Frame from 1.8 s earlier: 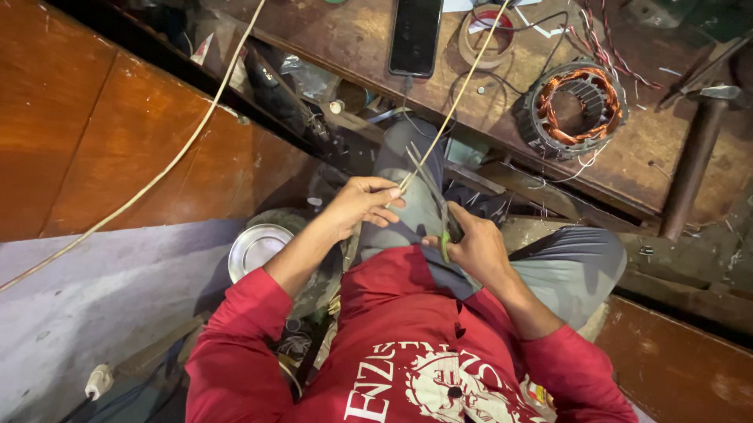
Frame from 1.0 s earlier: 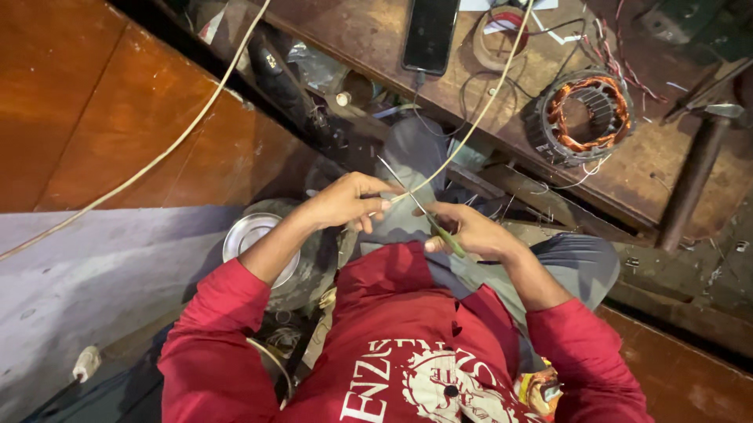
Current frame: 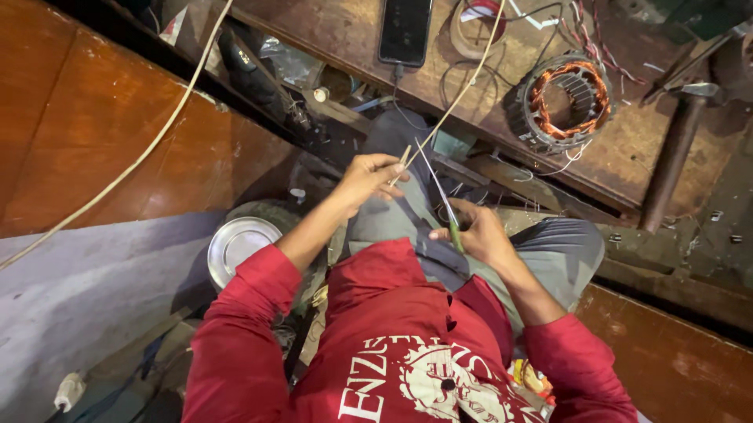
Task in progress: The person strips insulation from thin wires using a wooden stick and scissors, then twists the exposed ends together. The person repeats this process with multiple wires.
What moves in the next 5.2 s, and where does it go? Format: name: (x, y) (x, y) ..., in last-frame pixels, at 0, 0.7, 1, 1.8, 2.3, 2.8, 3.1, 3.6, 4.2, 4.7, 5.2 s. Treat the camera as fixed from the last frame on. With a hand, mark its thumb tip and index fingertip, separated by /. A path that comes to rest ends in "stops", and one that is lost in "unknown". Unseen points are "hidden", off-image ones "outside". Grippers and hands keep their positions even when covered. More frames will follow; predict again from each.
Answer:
green-handled scissors: (447, 207) (424, 212) (426, 217) (458, 214) (447, 214) (434, 203) (437, 207) (657, 199) (671, 151) stops
long thin cream stick: (485, 56) (490, 66) (482, 60) (469, 61) (463, 60) (478, 64) (475, 68) (503, 58) stops
bunch of short cream sticks: (402, 160) (384, 194) (377, 188) (413, 160) (402, 176) (389, 179) (393, 178) (415, 188) (471, 215) (640, 212) (562, 100)
left hand: (396, 168)/(403, 168) (377, 201)/(393, 186) (371, 195)/(383, 182) (410, 172)/(415, 176) (398, 184)/(405, 172) (382, 186)/(400, 170) (386, 186)/(405, 169) (409, 200)/(418, 191) (454, 226)/(464, 188) (469, 246)/(470, 196) (429, 207)/(429, 185)
right hand: (429, 238)/(436, 204) (422, 244)/(414, 211) (426, 254)/(418, 218) (442, 246)/(455, 212) (433, 247)/(440, 210) (427, 234)/(420, 203) (427, 239)/(423, 203) (596, 207)/(675, 173) (488, 231)/(485, 216) (634, 213)/(620, 207) (562, 102)/(567, 100)

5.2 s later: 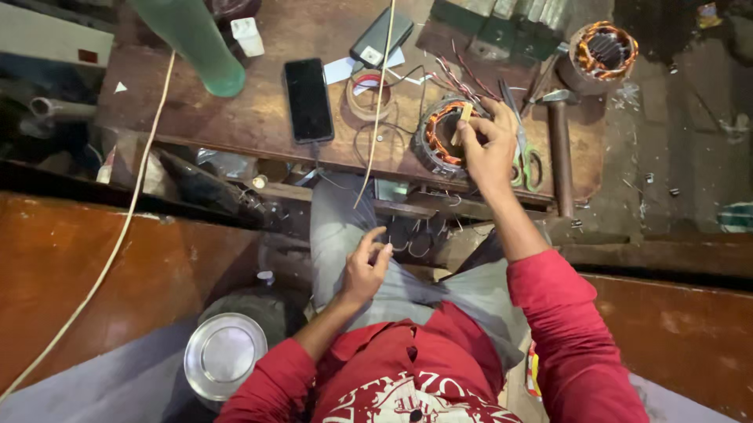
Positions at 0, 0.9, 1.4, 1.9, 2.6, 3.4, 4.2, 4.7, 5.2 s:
bunch of short cream sticks: (462, 123) (492, 85) (467, 171) (438, 268) (393, 257) (430, 241) (413, 251) (417, 250) (413, 262)
thin red wire: hidden hidden hidden (418, 225) (387, 255) (397, 262) (386, 269) stops
left hand: (388, 246)/(382, 227) (394, 252)/(391, 237) (414, 250)/(415, 240) (418, 230)/(433, 223) (384, 261)/(390, 254) (396, 269)/(394, 263) (390, 271)/(388, 261) (392, 275)/(393, 270) (388, 272)/(389, 268)
right hand: (462, 125)/(466, 122) (500, 96)/(501, 91) (492, 143)/(504, 137) (443, 278)/(448, 264) (404, 264)/(398, 253) (426, 243)/(426, 237) (415, 253)/(406, 246) (419, 246)/(410, 243) (414, 263)/(402, 257)

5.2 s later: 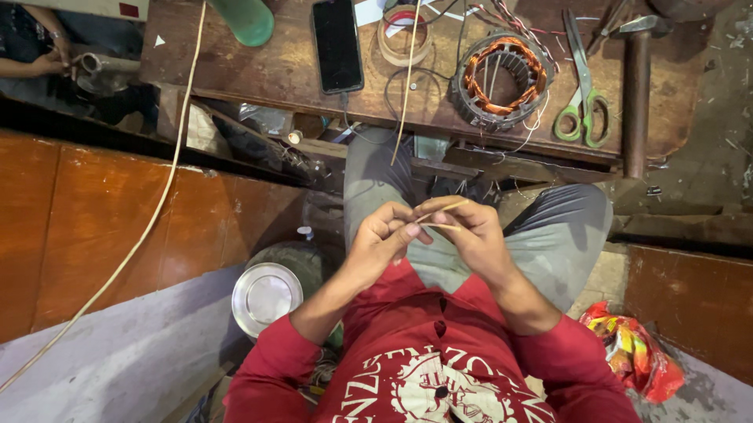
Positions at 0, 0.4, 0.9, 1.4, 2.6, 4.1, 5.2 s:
bunch of short cream sticks: (440, 216) (442, 215) (451, 202) (447, 201) (457, 204) (450, 210) (426, 208)
left hand: (414, 225)/(416, 221) (416, 225)/(420, 210) (409, 228)/(417, 229) (406, 221)/(413, 226) (415, 229)/(419, 231) (420, 232)/(418, 230) (419, 238)/(420, 240)
right hand: (441, 217)/(430, 210) (440, 230)/(427, 219) (444, 213)/(435, 208) (432, 212)/(428, 208) (433, 216)/(429, 214) (424, 221)/(429, 225) (424, 229)/(422, 231)

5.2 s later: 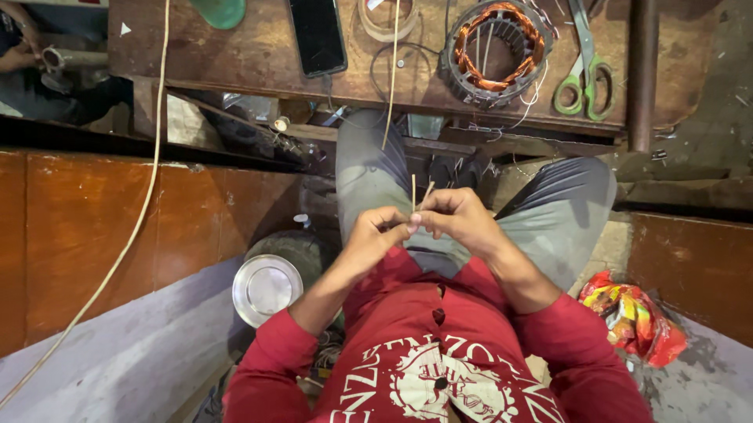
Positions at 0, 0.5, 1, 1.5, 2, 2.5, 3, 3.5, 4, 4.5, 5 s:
bunch of short cream sticks: (419, 196) (431, 190) (439, 193) (431, 183) (442, 192) (447, 194) (443, 188) (441, 189) (425, 179) (428, 181) (410, 192)
thin red wire: (412, 221) (400, 223) (408, 208) (409, 211) (410, 208) (413, 210) (416, 209) (406, 212) (410, 209) (407, 204) (419, 241)
left hand: (414, 227)/(414, 229) (401, 215)/(411, 221) (399, 210)/(404, 213) (406, 214)/(408, 214) (404, 212)/(405, 213) (414, 210)/(415, 209) (411, 214)/(415, 216) (409, 214)/(409, 216) (406, 212)/(407, 213) (403, 207)/(405, 206) (404, 180)/(412, 171)
right hand: (418, 218)/(415, 220) (425, 204)/(422, 206) (423, 210)/(416, 213) (419, 208)/(415, 201) (423, 204)/(421, 203) (419, 199)/(420, 206) (424, 200)/(419, 200) (412, 203)/(413, 204) (424, 197)/(418, 192) (424, 188)/(422, 191) (415, 208)/(409, 205)

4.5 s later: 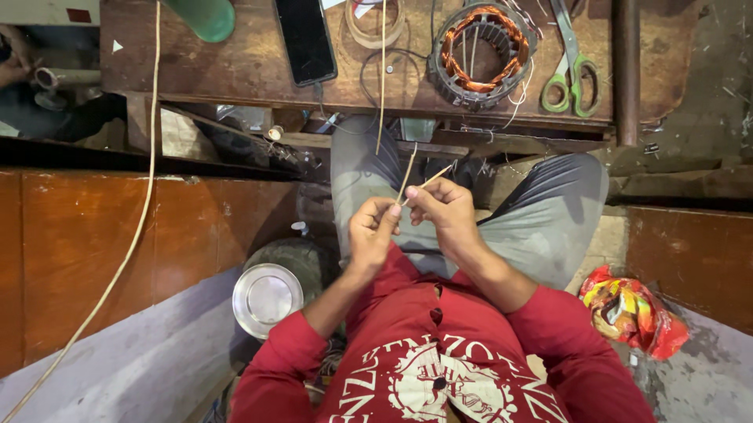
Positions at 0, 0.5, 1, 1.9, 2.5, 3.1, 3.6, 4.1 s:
green-handled scissors: (571, 56) (571, 56) (571, 56) (565, 56) (459, 200) (438, 193) (435, 196) (438, 186)
bunch of short cream sticks: (419, 182) (401, 194) (396, 184) hidden hidden hidden hidden hidden
thin red wire: (399, 206) (412, 242) (410, 237) (396, 184) (408, 157) (395, 160) stops
left hand: (396, 209)/(398, 208) (395, 182)/(402, 173) (377, 162)/(395, 155) (398, 189)/(403, 179) (403, 168)/(406, 162) (405, 165)/(409, 155) (400, 168)/(407, 160) (403, 169)/(406, 171)
right hand: (415, 190)/(413, 192) (407, 209)/(401, 207) (404, 208)/(397, 207) (568, 76)/(584, 48) (437, 255)/(454, 189) (419, 238)/(439, 176) (418, 245)/(436, 177) (421, 220)/(443, 169)

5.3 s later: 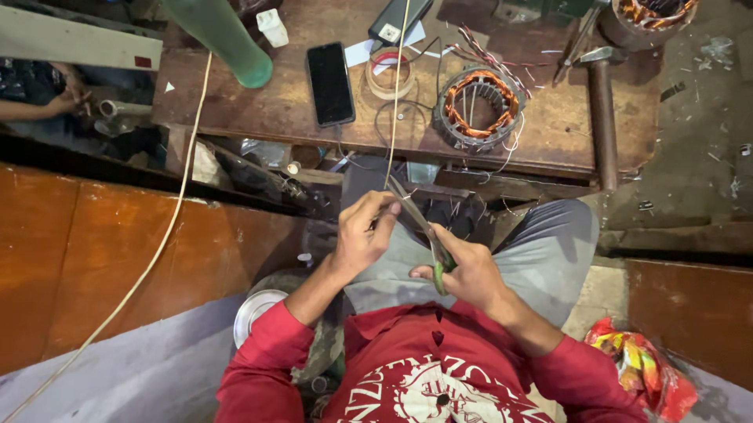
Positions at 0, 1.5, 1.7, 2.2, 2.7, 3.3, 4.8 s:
green-handled scissors: (433, 239) (449, 243) (565, 172) (559, 122) (555, 132) stops
thin red wire: (393, 204) (406, 202) (405, 197) (423, 230) (438, 265) (434, 243) (456, 195)
left hand: (395, 208)/(396, 202) (396, 208)/(401, 203) (396, 208)/(401, 205) (419, 232)/(420, 228) (433, 270)/(432, 264) (424, 244)/(430, 252) (453, 199)/(451, 194)
right hand: (413, 276)/(430, 221) (427, 252)/(446, 210) (501, 203)/(547, 165) (548, 159)/(568, 124) (459, 278)/(447, 258) (442, 257)/(442, 249) (515, 204)/(511, 202)

